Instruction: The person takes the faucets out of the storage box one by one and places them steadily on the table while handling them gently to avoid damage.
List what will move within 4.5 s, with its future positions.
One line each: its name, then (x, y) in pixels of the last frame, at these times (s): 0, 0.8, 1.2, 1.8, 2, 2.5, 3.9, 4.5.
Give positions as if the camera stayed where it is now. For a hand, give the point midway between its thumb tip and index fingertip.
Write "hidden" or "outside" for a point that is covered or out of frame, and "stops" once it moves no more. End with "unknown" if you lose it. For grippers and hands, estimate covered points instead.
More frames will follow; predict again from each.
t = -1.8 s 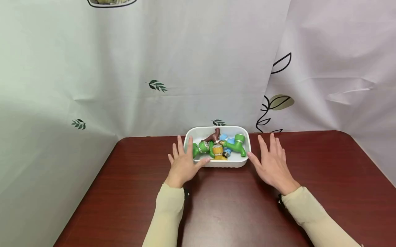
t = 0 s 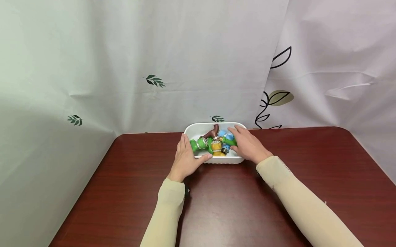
green faucet: (231, 143) (231, 143) (232, 143) (234, 146) (234, 146) (234, 145) (240, 135) (246, 132)
right hand: (228, 139) (229, 139) (229, 141) (235, 142) (236, 141) (235, 141) (244, 131) (251, 131)

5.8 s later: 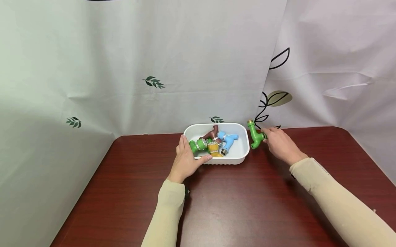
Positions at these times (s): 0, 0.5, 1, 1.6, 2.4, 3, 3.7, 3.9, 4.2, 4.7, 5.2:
green faucet: (257, 137) (256, 141) (255, 145) stops
right hand: (262, 137) (263, 141) (262, 145) (261, 146) (260, 142) (259, 143) (254, 133) (249, 133) (241, 133) (226, 139) (213, 144)

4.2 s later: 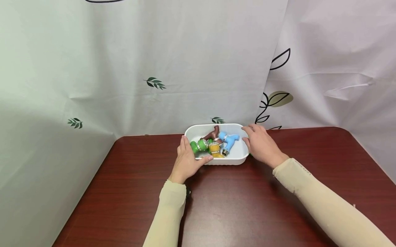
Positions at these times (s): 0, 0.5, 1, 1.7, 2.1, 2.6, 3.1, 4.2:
yellow faucet: (215, 151) (215, 151) (215, 151) (214, 151) (216, 151) (218, 152) (219, 151) (227, 141)
right hand: (242, 133) (227, 139) (214, 144) (210, 147) (211, 149) (213, 148) (216, 148) (228, 140)

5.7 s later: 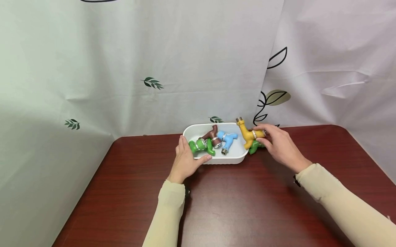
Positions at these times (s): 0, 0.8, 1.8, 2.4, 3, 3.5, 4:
yellow faucet: (249, 135) (262, 137) (274, 141) (277, 142) stops
right hand: (254, 135) (267, 135) (282, 138) (284, 139) (282, 140) stops

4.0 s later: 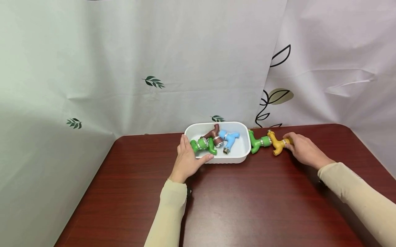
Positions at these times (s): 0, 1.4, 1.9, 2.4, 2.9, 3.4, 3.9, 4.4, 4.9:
right hand: (284, 142) (268, 132) (250, 136) (231, 139) (217, 142) (207, 143) (202, 143) (200, 146) (201, 147)

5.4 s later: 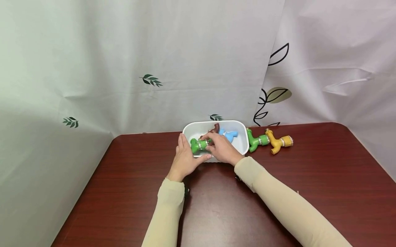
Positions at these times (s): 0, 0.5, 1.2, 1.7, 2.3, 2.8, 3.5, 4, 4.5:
green faucet: (197, 145) (198, 145) (203, 142) (205, 142) (210, 141) (213, 141) (226, 136) (241, 134) (253, 136)
right hand: (201, 145) (203, 143) (208, 140) (211, 140) (216, 138) (218, 137) (234, 133) (251, 133) (263, 135)

